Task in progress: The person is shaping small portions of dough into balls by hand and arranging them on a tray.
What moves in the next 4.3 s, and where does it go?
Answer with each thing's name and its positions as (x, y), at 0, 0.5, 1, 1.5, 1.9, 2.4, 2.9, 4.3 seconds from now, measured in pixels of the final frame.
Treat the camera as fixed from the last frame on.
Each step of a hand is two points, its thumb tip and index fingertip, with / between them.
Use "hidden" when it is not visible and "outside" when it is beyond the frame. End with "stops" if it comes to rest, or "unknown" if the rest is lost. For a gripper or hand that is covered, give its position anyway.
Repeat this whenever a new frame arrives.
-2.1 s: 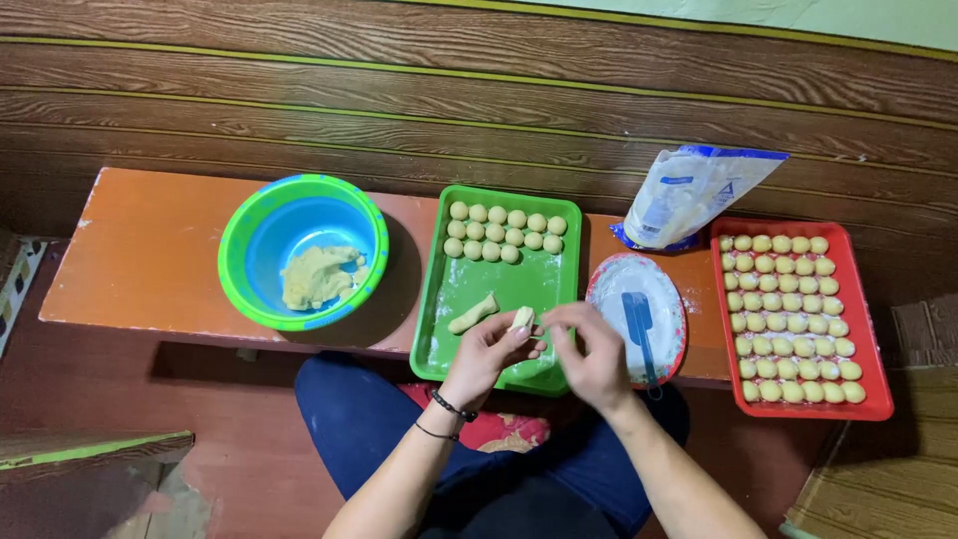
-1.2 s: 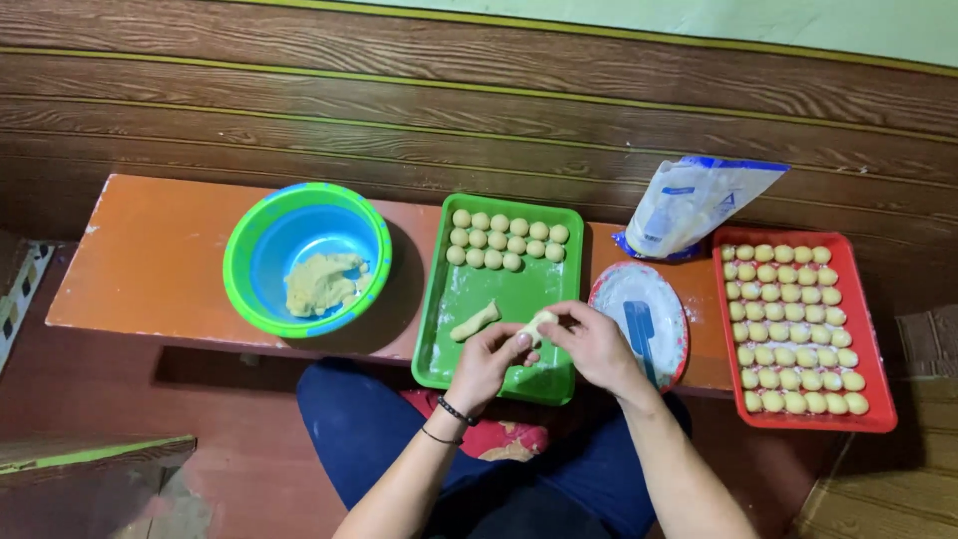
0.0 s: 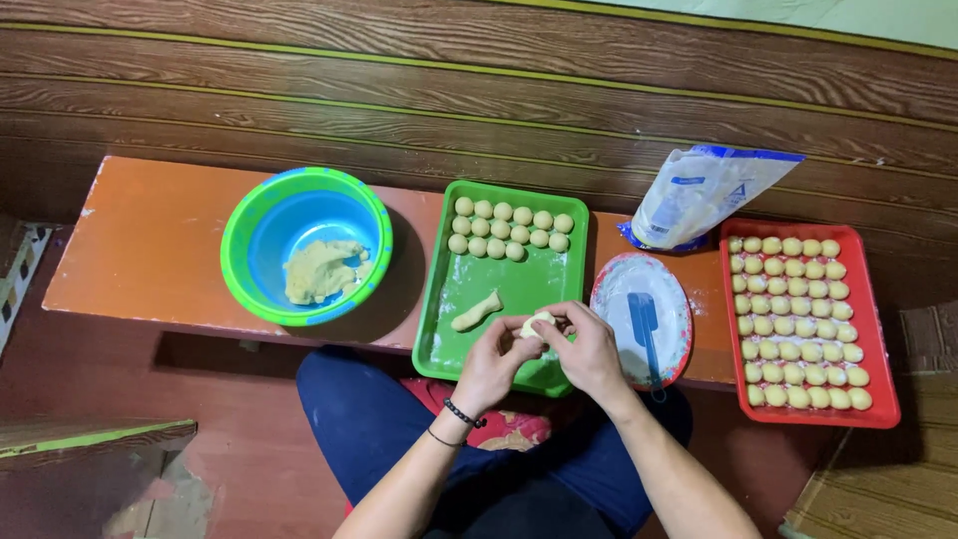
left hand: (539, 340)/(533, 321) (536, 337)/(534, 323) (533, 338)/(530, 331) (527, 324)/(533, 317) (532, 336)/(529, 323) (540, 341)/(534, 327) (535, 340)/(534, 325) (529, 341)/(525, 326)

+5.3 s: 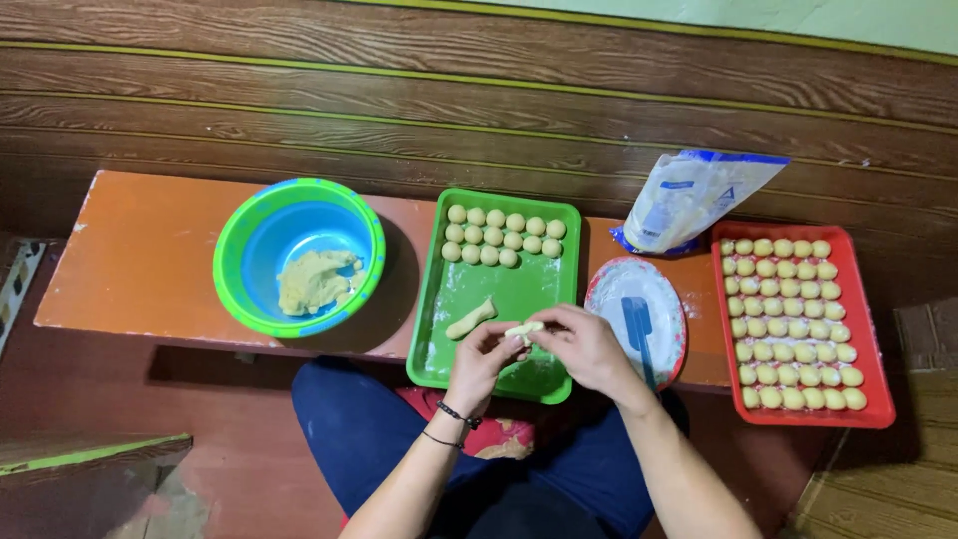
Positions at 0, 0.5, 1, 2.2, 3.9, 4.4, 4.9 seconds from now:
small dough portion (ball): (524, 329) (534, 313) (533, 312) (526, 311) hidden hidden hidden
left hand: (521, 338)/(519, 325) (520, 334)/(512, 307) (520, 356)/(525, 318) (511, 325)/(500, 305) (511, 341)/(531, 306) (511, 326)/(561, 318) (484, 336)/(515, 307)
right hand: (532, 333)/(525, 314) (548, 310)/(555, 294) (540, 328)/(543, 309) (544, 316)/(546, 301) (490, 398)/(482, 318) (503, 399)/(506, 319) (501, 370)/(505, 301)

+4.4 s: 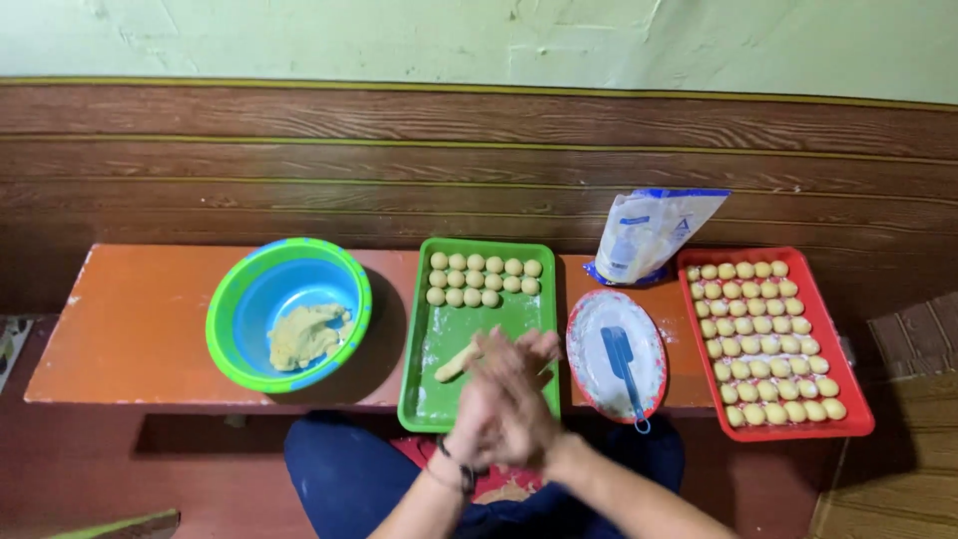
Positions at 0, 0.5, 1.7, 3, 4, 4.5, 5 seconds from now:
small dough portion (ball): hidden hidden (510, 367) (459, 397) hidden hidden hidden
left hand: (492, 357)/(538, 346) (468, 370)/(495, 339) (501, 347)/(530, 339) (449, 359)/(462, 358) (478, 352)/(517, 335) (485, 393)/(484, 345) (495, 381)/(518, 368)
right hand: (485, 425)/(484, 348) (484, 399)/(484, 334) (557, 308)/(547, 268) (504, 414)/(498, 396) (478, 402)/(467, 355) (474, 409)/(462, 356) (481, 378)/(482, 329)

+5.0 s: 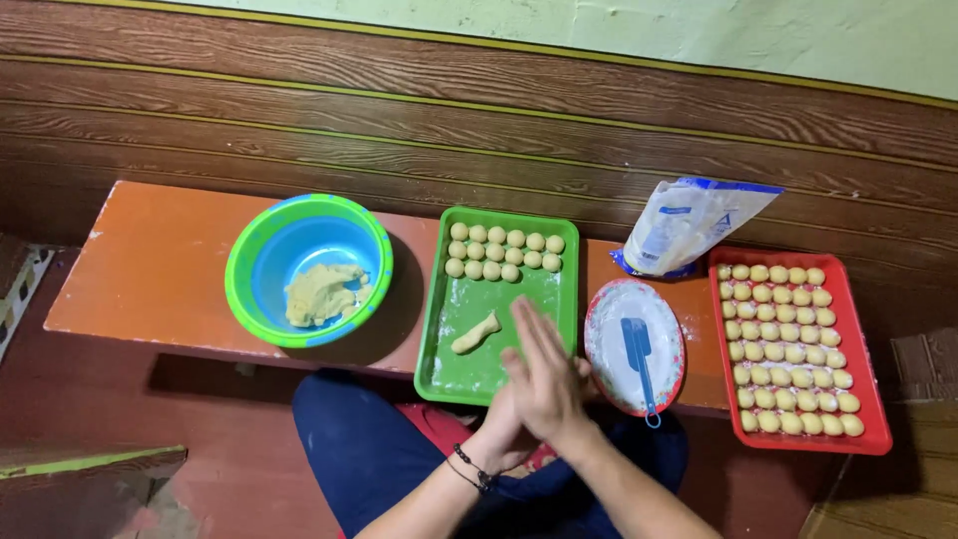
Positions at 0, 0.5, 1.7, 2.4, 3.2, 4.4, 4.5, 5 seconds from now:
small dough portion (ball): hidden hidden hidden hidden (506, 366) (456, 417) (457, 417) (503, 354)
left hand: (515, 365)/(540, 355) (497, 353)/(541, 338) (490, 328)/(536, 317) (487, 318)/(544, 316) (481, 334)/(498, 343) (465, 390)/(471, 385) (467, 389)/(473, 384) (466, 327)/(494, 317)
right hand: (506, 362)/(511, 313) (491, 390)/(491, 332) (498, 380)/(489, 330) (478, 380)/(483, 311) (483, 372)/(488, 314) (510, 284)/(508, 264) (510, 283)/(506, 263) (468, 358)/(461, 323)

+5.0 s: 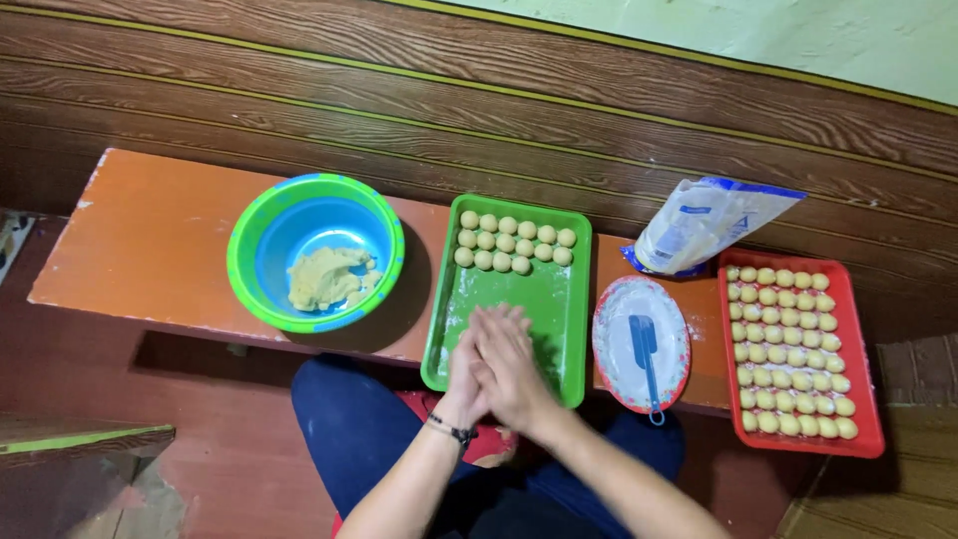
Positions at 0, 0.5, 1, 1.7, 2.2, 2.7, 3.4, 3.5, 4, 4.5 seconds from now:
small dough portion (ball): (516, 344) (553, 295) (536, 267) stops
dough log: (482, 324) (482, 324) (482, 324) (488, 317) (513, 316) (506, 318) (495, 319) stops
blue spatula: (644, 344) (644, 344) (644, 344) (644, 344) (644, 332) (563, 324) (511, 322) (508, 322) (518, 335) (665, 350)
left hand: (481, 316)/(508, 307) (519, 355)/(523, 340) (508, 370)/(520, 364) (484, 344)/(479, 314) (499, 330)/(502, 311) (498, 329)/(492, 316) (493, 332)/(488, 323) (493, 331)/(488, 323) (492, 326)/(484, 317) (506, 336)/(509, 309)
right hand: (486, 349)/(479, 313) (543, 304)/(544, 289) (531, 275)/(542, 259) (498, 326)/(492, 307) (636, 352)/(648, 328) (567, 349)/(573, 338) (517, 348)/(516, 351) (513, 346)/(513, 351) (529, 360)/(534, 369) (666, 383)/(671, 357)

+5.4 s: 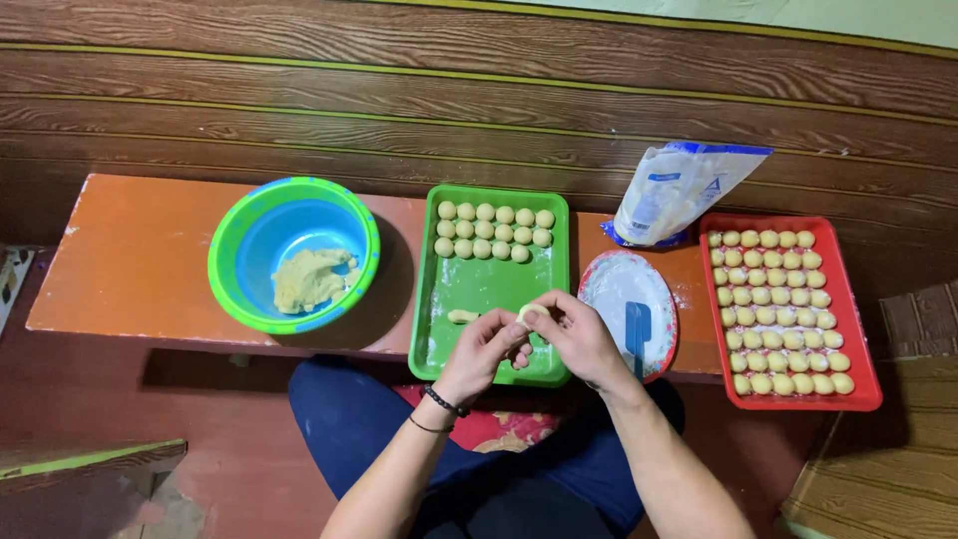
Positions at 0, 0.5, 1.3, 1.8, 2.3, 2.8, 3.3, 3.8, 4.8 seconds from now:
short dough piece: (531, 313) (520, 315) (527, 321) (520, 324) (524, 323) (524, 324) (529, 338) (519, 335) (516, 339)
left hand: (523, 326)/(527, 330) (524, 326)/(531, 322) (537, 336)/(540, 344) (532, 330)/(534, 339) (536, 328)/(540, 339) (532, 348)/(536, 352) (522, 327)/(519, 316) (506, 305)/(513, 306) (509, 314)/(512, 311)
right hand: (524, 319)/(521, 311) (523, 304)/(520, 310) (529, 296)/(530, 299) (520, 308)/(517, 309) (524, 305)/(521, 300) (527, 295)/(525, 309) (518, 313)/(522, 305) stops

